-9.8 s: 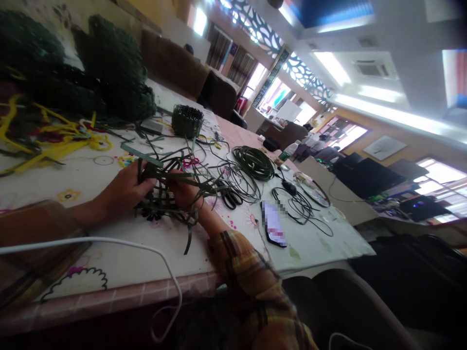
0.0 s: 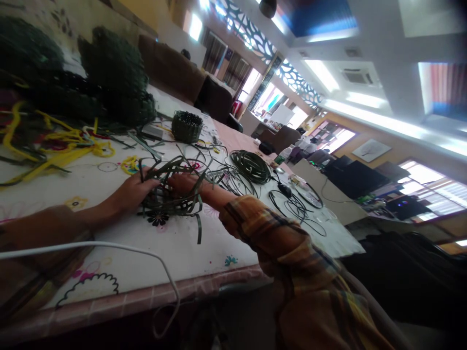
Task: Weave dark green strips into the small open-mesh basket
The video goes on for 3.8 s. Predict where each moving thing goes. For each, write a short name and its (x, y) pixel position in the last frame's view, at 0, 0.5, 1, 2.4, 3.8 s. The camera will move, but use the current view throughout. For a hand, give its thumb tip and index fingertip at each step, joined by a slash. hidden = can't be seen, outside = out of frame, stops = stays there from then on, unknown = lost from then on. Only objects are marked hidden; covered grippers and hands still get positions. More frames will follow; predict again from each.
right hand: (171, 192)/(172, 185) (168, 189)/(165, 190) (180, 184)/(178, 187) (179, 191)/(171, 190) (177, 186)/(175, 185)

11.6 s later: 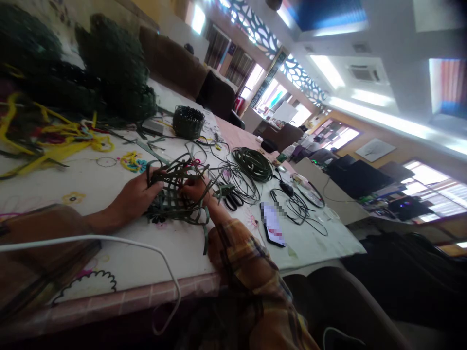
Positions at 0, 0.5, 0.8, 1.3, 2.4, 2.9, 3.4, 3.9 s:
left hand: (162, 182)/(165, 173) (162, 182)/(165, 173) (163, 183)/(165, 174) (163, 183)/(166, 175) (162, 183)/(165, 175) (164, 184)/(166, 174) (164, 183)/(167, 175) (176, 199)/(178, 197)
right hand: (183, 187)/(183, 190) (181, 189)/(181, 192) (182, 187)/(177, 184) (179, 191)/(173, 182) (181, 189)/(179, 189) (187, 188)/(187, 192) unknown

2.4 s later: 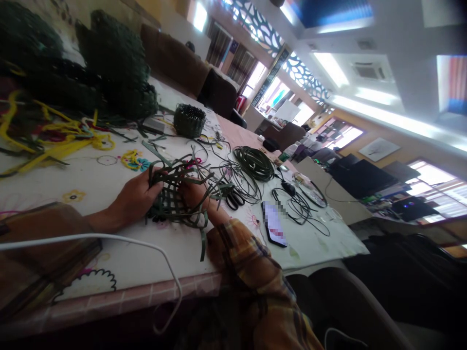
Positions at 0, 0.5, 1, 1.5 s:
left hand: (163, 182)/(166, 174) (164, 182)/(167, 172) (164, 181)/(168, 174) (176, 198)/(178, 196)

